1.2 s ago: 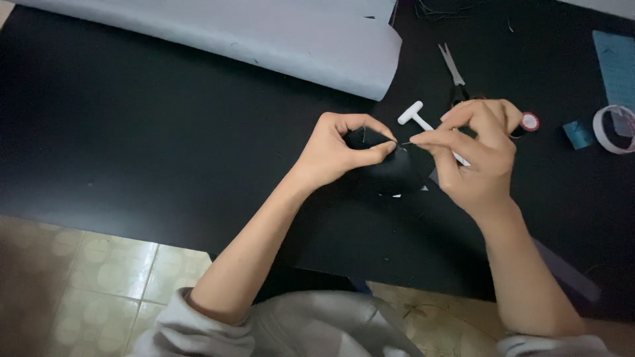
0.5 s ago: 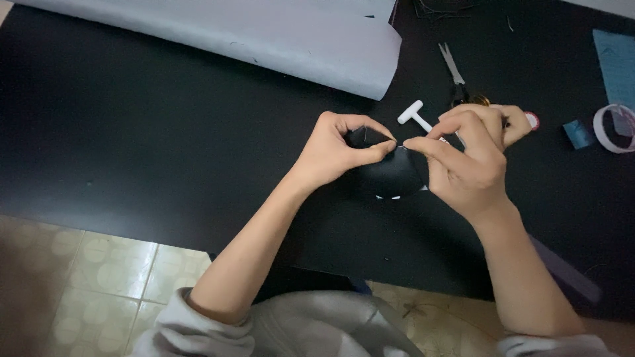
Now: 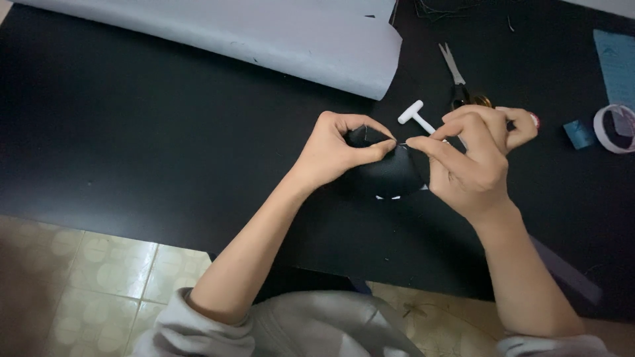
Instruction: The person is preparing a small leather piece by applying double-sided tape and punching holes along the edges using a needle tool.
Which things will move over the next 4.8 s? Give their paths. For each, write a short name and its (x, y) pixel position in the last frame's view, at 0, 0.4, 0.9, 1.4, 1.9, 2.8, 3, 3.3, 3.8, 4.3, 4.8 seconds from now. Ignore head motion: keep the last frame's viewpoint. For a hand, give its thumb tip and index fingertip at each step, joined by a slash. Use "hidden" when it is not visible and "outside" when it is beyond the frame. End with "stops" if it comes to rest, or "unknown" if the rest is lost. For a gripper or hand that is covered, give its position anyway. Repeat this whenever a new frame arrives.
thin metal needle: (403, 144) (402, 143) (400, 142) (399, 138) (401, 138) (402, 141) (403, 140) (402, 144) (401, 145) (395, 132) (401, 138)
left hand: (391, 146)/(397, 143) (391, 146)/(396, 142) (391, 143)/(395, 142) (392, 141)/(396, 139) (393, 138)/(396, 130) (398, 141)/(400, 130) (398, 140)/(400, 130) (398, 143)/(401, 131) (398, 143)/(400, 134) (388, 130)/(390, 121) (387, 136)/(392, 126)
right hand: (439, 128)/(411, 143) (440, 128)/(410, 144) (437, 132)/(408, 148) (428, 130)/(404, 141) (409, 140)/(409, 146) (406, 141)/(410, 142) (406, 141)/(412, 140) (403, 145)/(409, 143) (403, 143)/(409, 145) (411, 135)/(404, 137) (414, 132)/(411, 138)

